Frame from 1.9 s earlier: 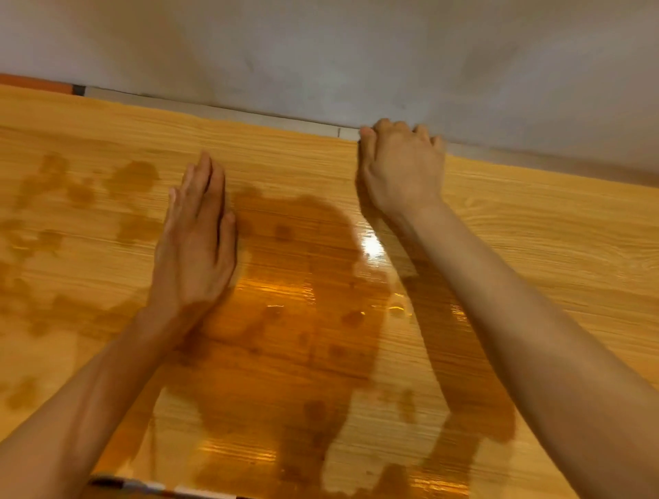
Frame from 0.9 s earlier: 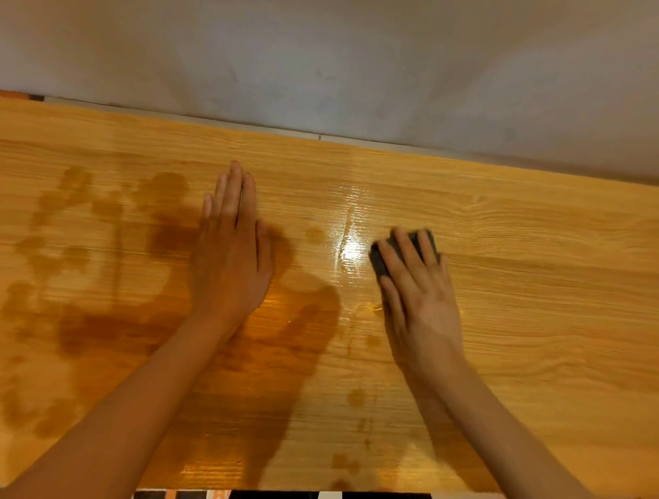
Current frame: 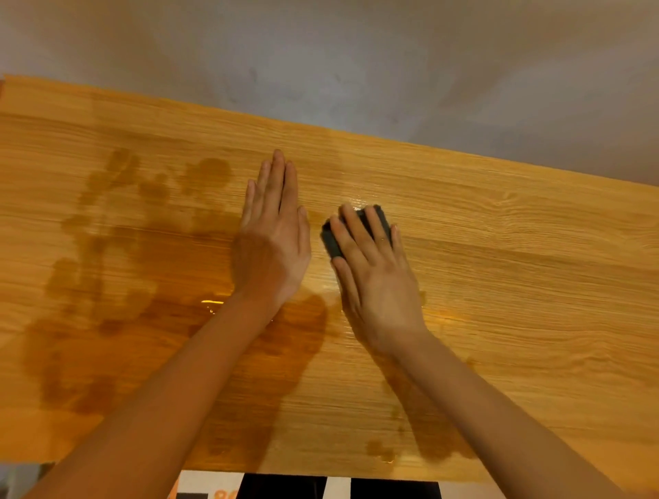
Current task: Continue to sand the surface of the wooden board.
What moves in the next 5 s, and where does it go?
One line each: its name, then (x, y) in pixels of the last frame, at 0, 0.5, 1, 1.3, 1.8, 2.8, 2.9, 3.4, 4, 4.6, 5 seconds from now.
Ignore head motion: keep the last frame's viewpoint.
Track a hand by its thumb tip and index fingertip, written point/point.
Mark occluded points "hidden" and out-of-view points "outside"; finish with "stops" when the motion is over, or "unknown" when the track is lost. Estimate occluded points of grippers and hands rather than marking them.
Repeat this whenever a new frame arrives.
dark gray folded sanding cloth: (353, 229) (325, 228) (380, 248) (422, 268) (382, 288) (430, 402) (425, 386) (370, 367) (316, 291) (458, 363) (424, 394)
left hand: (297, 203)/(282, 160) (272, 261)/(256, 212) (273, 261)/(257, 211) (271, 259)/(258, 211) (269, 257)/(254, 210) (257, 329)/(243, 277) (257, 327)/(243, 275) (256, 324)/(242, 275) (254, 322)/(243, 272) (251, 324)/(239, 273) (249, 345)/(240, 292)
right hand: (340, 256)/(337, 217) (308, 256)/(306, 216) (361, 265)/(381, 227) (413, 290)/(426, 251) (364, 313)/(373, 269) (416, 429)/(408, 384) (411, 416)/(402, 370) (357, 399)/(347, 355) (297, 309)/(296, 268) (445, 373)/(460, 336) (414, 412)/(423, 370)

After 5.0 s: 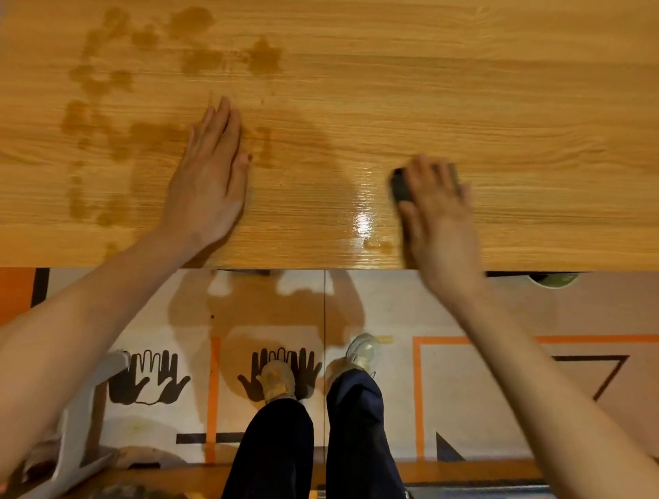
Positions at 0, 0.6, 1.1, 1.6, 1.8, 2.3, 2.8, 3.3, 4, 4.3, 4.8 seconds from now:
dark gray folded sanding cloth: (417, 184) (417, 214) (347, 235) (386, 247) (340, 245) (146, 236) (268, 150) (206, 184) (262, 168) (156, 128) (154, 117)
left hand: (244, 148)/(232, 105) (227, 175)/(222, 134) (228, 175)/(221, 133) (102, 178)/(95, 139) (99, 176)/(91, 137) (93, 175)/(88, 137) (91, 175)/(85, 135) (94, 179)/(86, 138) (100, 180)/(97, 141) (98, 185)/(91, 141) (104, 184)/(98, 144)
right hand: (409, 201)/(414, 164) (409, 228)/(412, 191) (348, 244)/(339, 211) (386, 274)/(380, 229) (342, 269)/(329, 232) (133, 264)/(140, 224) (252, 168)/(263, 127) (195, 203)/(197, 160) (251, 188)/(257, 147) (140, 149)/(142, 110) (140, 137)/(145, 99)

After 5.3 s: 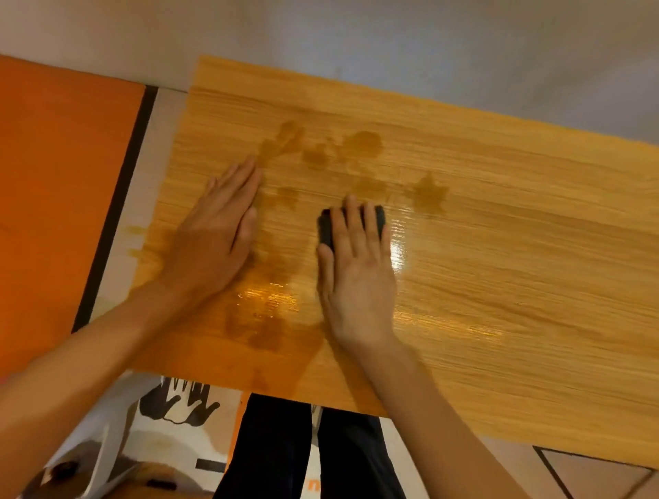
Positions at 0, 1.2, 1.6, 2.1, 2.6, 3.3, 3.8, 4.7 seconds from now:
dark gray folded sanding cloth: (350, 224) (360, 210) (337, 157) (383, 166) (370, 131) (449, 118) (387, 91) (324, 76)
left hand: (251, 209)/(253, 169) (251, 172)/(254, 136) (250, 171)/(254, 133) (247, 170)/(253, 131) (249, 169)/(254, 133) (251, 166)/(254, 129) (252, 169)/(256, 130) (223, 196)/(213, 154)
right hand: (328, 241)/(342, 204) (345, 226)/(358, 187) (319, 171)/(335, 136) (371, 175)/(389, 142) (358, 142)/(374, 109) (431, 128)/(454, 99) (388, 80)/(396, 98) (305, 85)/(315, 56)

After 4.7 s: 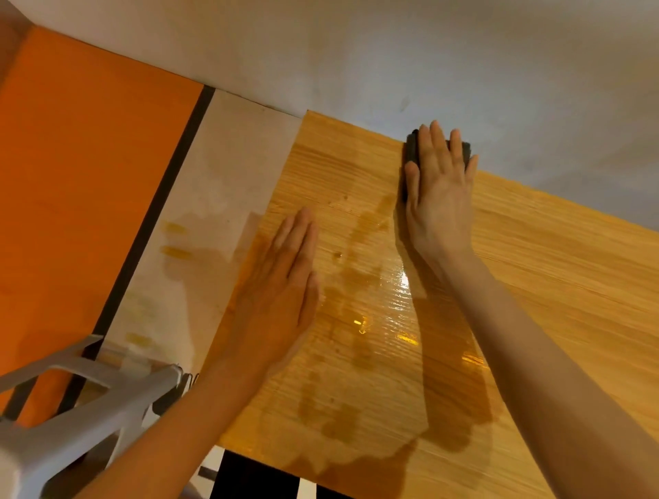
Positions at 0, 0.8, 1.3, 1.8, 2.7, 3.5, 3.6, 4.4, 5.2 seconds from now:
dark gray folded sanding cloth: (437, 152) (332, 249) (320, 212) (331, 123) (293, 134) (282, 241) (336, 171) (312, 310) (350, 327)
left hand: (317, 271)/(311, 222) (287, 318)/(275, 269) (285, 316)/(275, 270) (286, 313)/(277, 266) (268, 346)/(246, 301) (257, 366)/(229, 323) (256, 366)/(228, 323) (253, 367)/(232, 319) (252, 370)/(229, 323)
right hand: (417, 161)/(428, 128) (317, 271)/(320, 228) (304, 229)/(305, 189) (331, 129)/(338, 96) (275, 151)/(274, 142) (286, 247)/(273, 208) (327, 180)/(330, 141) (310, 328)/(299, 282) (338, 341)/(347, 296)

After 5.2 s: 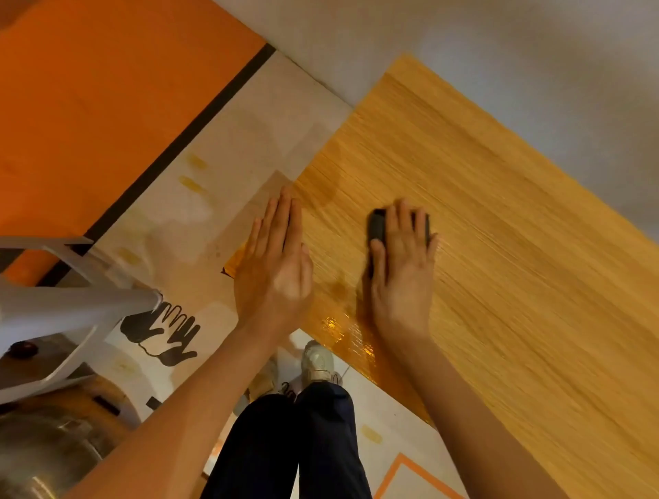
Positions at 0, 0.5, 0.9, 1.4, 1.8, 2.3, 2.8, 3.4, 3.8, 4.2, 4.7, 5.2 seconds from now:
dark gray folded sanding cloth: (395, 228) (334, 183) (348, 106) (258, 210) (268, 231) (254, 234) (272, 274) (327, 276) (334, 308) (340, 321) (249, 277) (354, 350)
left hand: (302, 240)/(290, 198) (266, 284)/(242, 244) (262, 290)/(222, 257) (261, 292)/(220, 261) (261, 295)/(222, 263) (259, 300)/(220, 270) (254, 302)/(218, 269) (258, 296)/(213, 266) (258, 296)/(215, 267) (250, 302)/(221, 267) (214, 333)/(182, 298) (273, 366)/(238, 319)
right hand: (383, 236)/(399, 202) (325, 194)/(322, 162) (348, 105)/(343, 108) (261, 211)/(258, 212) (266, 259)/(251, 225) (256, 258)/(238, 226) (273, 304)/(255, 267) (330, 296)/(316, 256) (325, 328)/(324, 285) (327, 347)/(328, 304) (274, 310)/(230, 276) (370, 383)/(339, 346)

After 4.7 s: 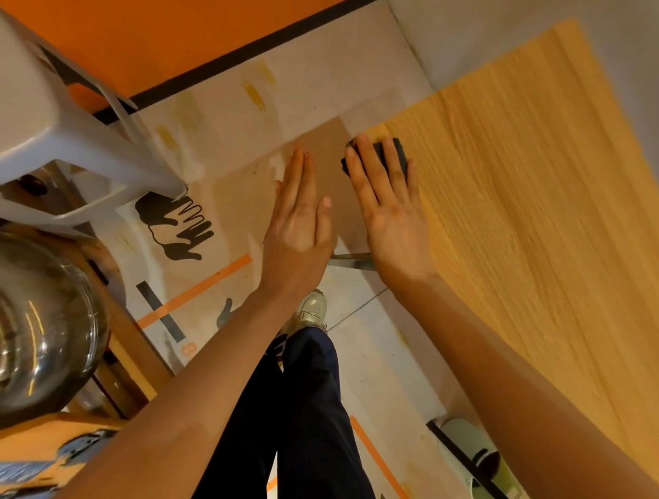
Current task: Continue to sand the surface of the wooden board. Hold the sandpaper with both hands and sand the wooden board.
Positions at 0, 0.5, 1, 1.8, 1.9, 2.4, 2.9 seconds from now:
dark gray folded sanding cloth: (374, 157) (436, 267) (486, 353) (571, 327) (560, 308) (511, 288) (510, 281)
left hand: (320, 197)/(302, 152) (371, 246)/(359, 187) (464, 299)/(481, 244) (568, 311)/(550, 298) (548, 292)/(524, 281) (500, 273)/(468, 261) (489, 289)/(514, 250)
right hand: (376, 202)/(360, 148) (431, 306)/(431, 254) (480, 386)/(477, 335) (595, 338)/(592, 308) (582, 319)/(587, 300) (533, 296)/(555, 279) (517, 309)/(531, 279)

